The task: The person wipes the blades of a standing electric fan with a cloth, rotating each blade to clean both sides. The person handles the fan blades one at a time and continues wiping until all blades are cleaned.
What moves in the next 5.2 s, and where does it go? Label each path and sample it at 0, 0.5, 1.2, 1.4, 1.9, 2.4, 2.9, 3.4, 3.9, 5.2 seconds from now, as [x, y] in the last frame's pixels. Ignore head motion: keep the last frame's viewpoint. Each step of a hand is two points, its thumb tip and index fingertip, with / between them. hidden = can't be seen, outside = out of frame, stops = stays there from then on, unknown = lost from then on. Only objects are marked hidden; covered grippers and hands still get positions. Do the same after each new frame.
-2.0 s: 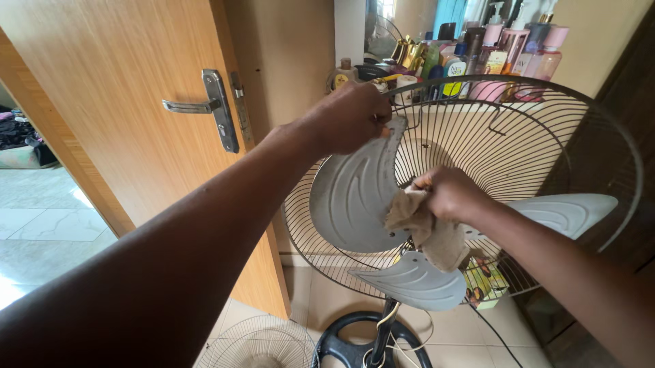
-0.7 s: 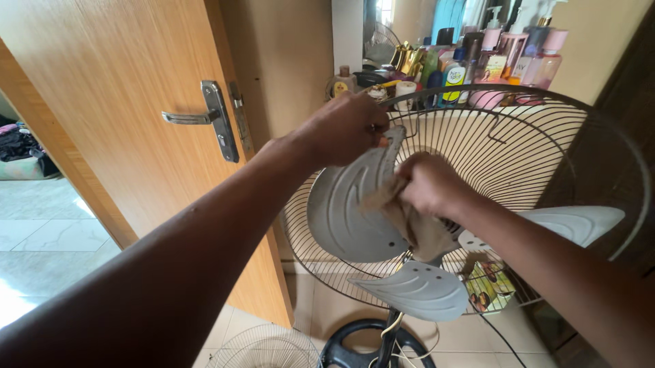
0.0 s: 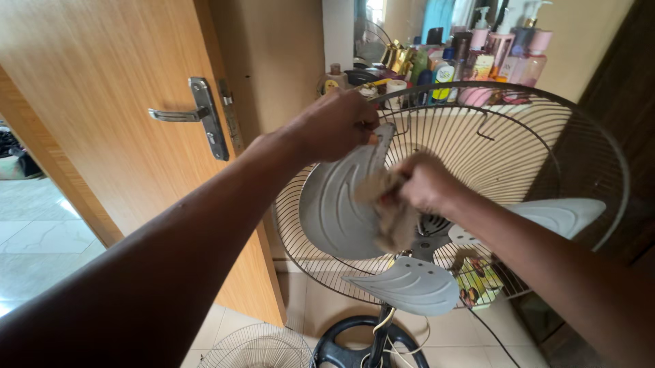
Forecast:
beige cleaning cloth: [390, 210] [390, 194] [389, 187] [396, 214] [401, 207] [385, 187] [388, 180] [396, 184] [397, 178] [395, 186]
left hand: [368, 136]/[362, 135] [370, 136]/[373, 129] [375, 139]/[372, 132] [375, 141]/[369, 134] [383, 141]/[376, 134] [381, 137]/[379, 128] [374, 124]/[383, 119] [383, 131]/[378, 122] [375, 125]/[373, 123] [379, 130]/[377, 122]
right hand: [389, 193]/[382, 189] [403, 173]/[392, 167] [387, 164]/[379, 154] [387, 214]/[383, 202] [378, 203]/[374, 195] [376, 170]/[372, 162] [379, 157]/[382, 152] [388, 170]/[383, 166] [393, 154]/[390, 157] [399, 168]/[385, 153]

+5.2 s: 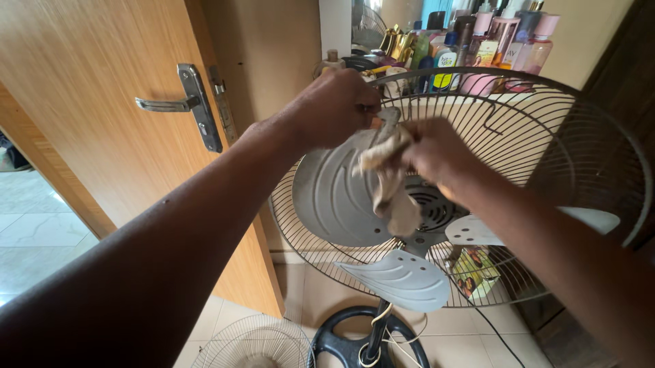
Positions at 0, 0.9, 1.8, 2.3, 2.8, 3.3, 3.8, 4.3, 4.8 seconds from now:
beige cleaning cloth: [390, 179] [415, 222] [439, 224] [502, 152] [471, 155] [427, 143] [491, 202] [416, 137] [393, 206]
grey three-blade fan rotor: [395, 230] [390, 229] [402, 223] [408, 216] [404, 220] [408, 224] [411, 224] [413, 217] [417, 189]
left hand: [373, 121]/[371, 113] [378, 140]/[382, 120] [363, 162]/[353, 160] [368, 150]/[351, 149] [371, 111]/[389, 124] [369, 121]/[374, 150] [374, 116]/[374, 125] [381, 101]/[403, 132] [397, 120]/[404, 137]
right hand: [394, 161]/[380, 145] [391, 217]/[391, 204] [438, 203]/[437, 194] [532, 129]/[527, 131] [493, 123]/[499, 106] [425, 134]/[442, 104] [518, 178]/[511, 162] [428, 109]/[458, 84] [386, 238]/[372, 219]

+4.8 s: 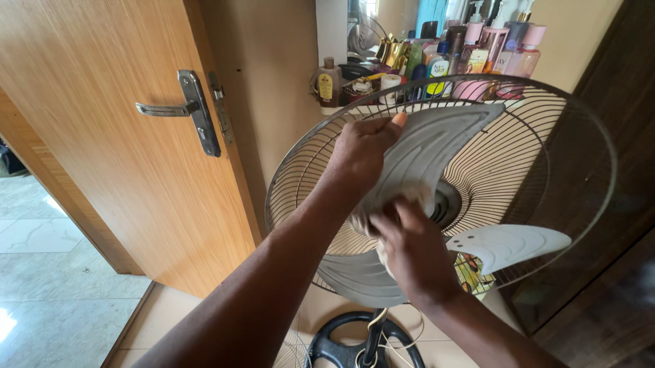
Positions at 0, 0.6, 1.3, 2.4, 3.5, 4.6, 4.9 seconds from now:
beige cleaning cloth: [394, 206] [371, 217] [458, 128] [381, 249] [389, 243] [433, 175] [408, 185]
grey three-blade fan rotor: [418, 189] [428, 193] [422, 220] [424, 204] [419, 196] [413, 222] [402, 228]
left hand: [397, 121]/[404, 137] [403, 112]/[410, 131] [410, 73]/[459, 142] [432, 117]/[430, 124] [411, 106]/[408, 118] [403, 107]/[415, 120] [408, 106]/[404, 127]
right hand: [387, 238]/[373, 219] [373, 217]/[357, 193] [469, 103]/[469, 96] [401, 215]/[403, 211] [406, 202]/[406, 201] [458, 126]/[461, 131] [420, 145]/[423, 134]

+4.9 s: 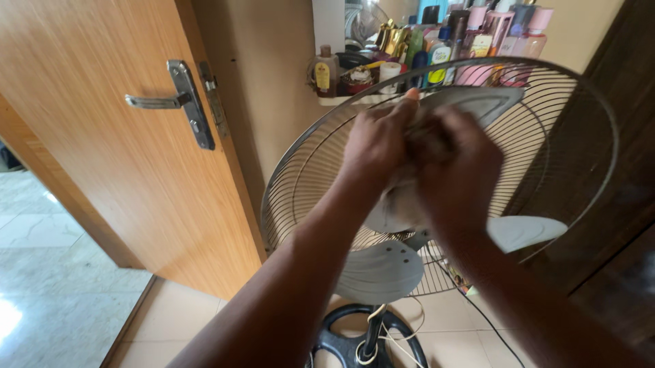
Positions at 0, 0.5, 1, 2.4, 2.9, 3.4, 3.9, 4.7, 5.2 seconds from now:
beige cleaning cloth: [411, 179] [442, 164] [443, 210] [471, 205] [416, 233] [377, 288] [378, 280] [460, 190] [442, 226]
grey three-blade fan rotor: [404, 223] [411, 217] [412, 200] [416, 217] [388, 212] [424, 201] [426, 193] [411, 220] [397, 218]
left hand: [412, 96]/[407, 118] [407, 93]/[409, 102] [404, 94]/[409, 111] [462, 89]/[442, 130] [455, 89]/[465, 119] [463, 87]/[463, 118] [472, 85]/[470, 124] [433, 94]/[458, 125] [412, 97]/[438, 129]
right hand: [424, 137]/[427, 125] [461, 110]/[471, 105] [465, 175]/[468, 164] [503, 112]/[507, 108] [436, 144]/[434, 140] [385, 223]/[386, 217] [396, 219]/[395, 208] [496, 98]/[497, 91] [469, 132]/[464, 135]

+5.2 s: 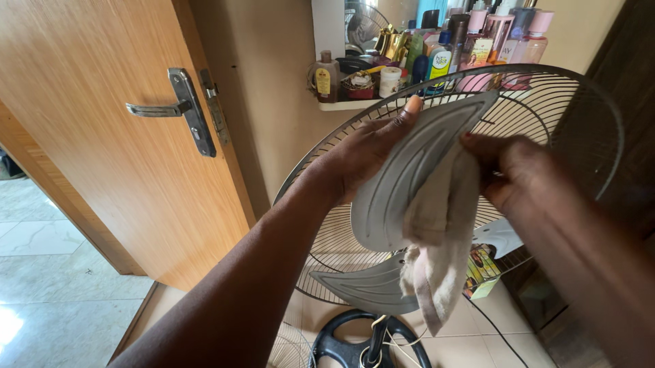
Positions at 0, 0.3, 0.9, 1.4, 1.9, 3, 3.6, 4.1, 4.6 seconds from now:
beige cleaning cloth: [442, 230] [422, 262] [415, 258] [435, 217] [407, 281] [420, 244] [414, 245] [375, 302] [392, 319]
grey three-blade fan rotor: [397, 223] [396, 218] [392, 220] [388, 225] [403, 215] [383, 224] [383, 223] [420, 214] [418, 222]
left hand: [410, 103]/[436, 134] [409, 107]/[433, 138] [407, 106]/[436, 137] [403, 113]/[430, 138] [403, 117]/[425, 149] [402, 118]/[424, 151] [399, 121]/[420, 143] [401, 117]/[423, 146] [396, 115]/[420, 142]
right hand: [467, 136]/[463, 139] [441, 188]/[442, 196] [442, 180]/[441, 183] [465, 123]/[462, 130] [429, 213]/[431, 228] [445, 168]/[432, 158] [428, 151]/[433, 143] [390, 251]/[384, 209] [404, 292]/[386, 238]

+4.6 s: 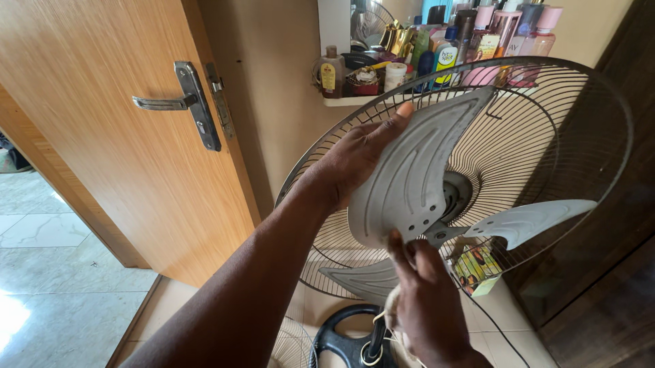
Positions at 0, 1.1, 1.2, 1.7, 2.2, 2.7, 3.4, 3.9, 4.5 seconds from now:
beige cleaning cloth: [394, 312] [409, 294] [412, 294] [416, 249] [422, 258] [428, 265] [446, 168] [439, 249] [429, 212]
grey three-blade fan rotor: [422, 215] [420, 214] [417, 216] [403, 209] [410, 209] [414, 214] [395, 213] [413, 215] [397, 215]
left hand: [402, 109]/[425, 137] [396, 116]/[422, 136] [399, 118]/[422, 136] [394, 113]/[418, 144] [393, 112]/[417, 140] [397, 116]/[419, 148] [395, 117]/[422, 140] [397, 119]/[421, 146] [394, 120]/[422, 149]
right hand: [406, 285]/[389, 232] [422, 285]/[419, 241] [424, 285]/[430, 255] [434, 201]/[447, 172] [440, 218]/[442, 203] [429, 231]/[439, 204] [496, 97]/[493, 84] [437, 215]/[444, 196] [472, 132]/[467, 115]

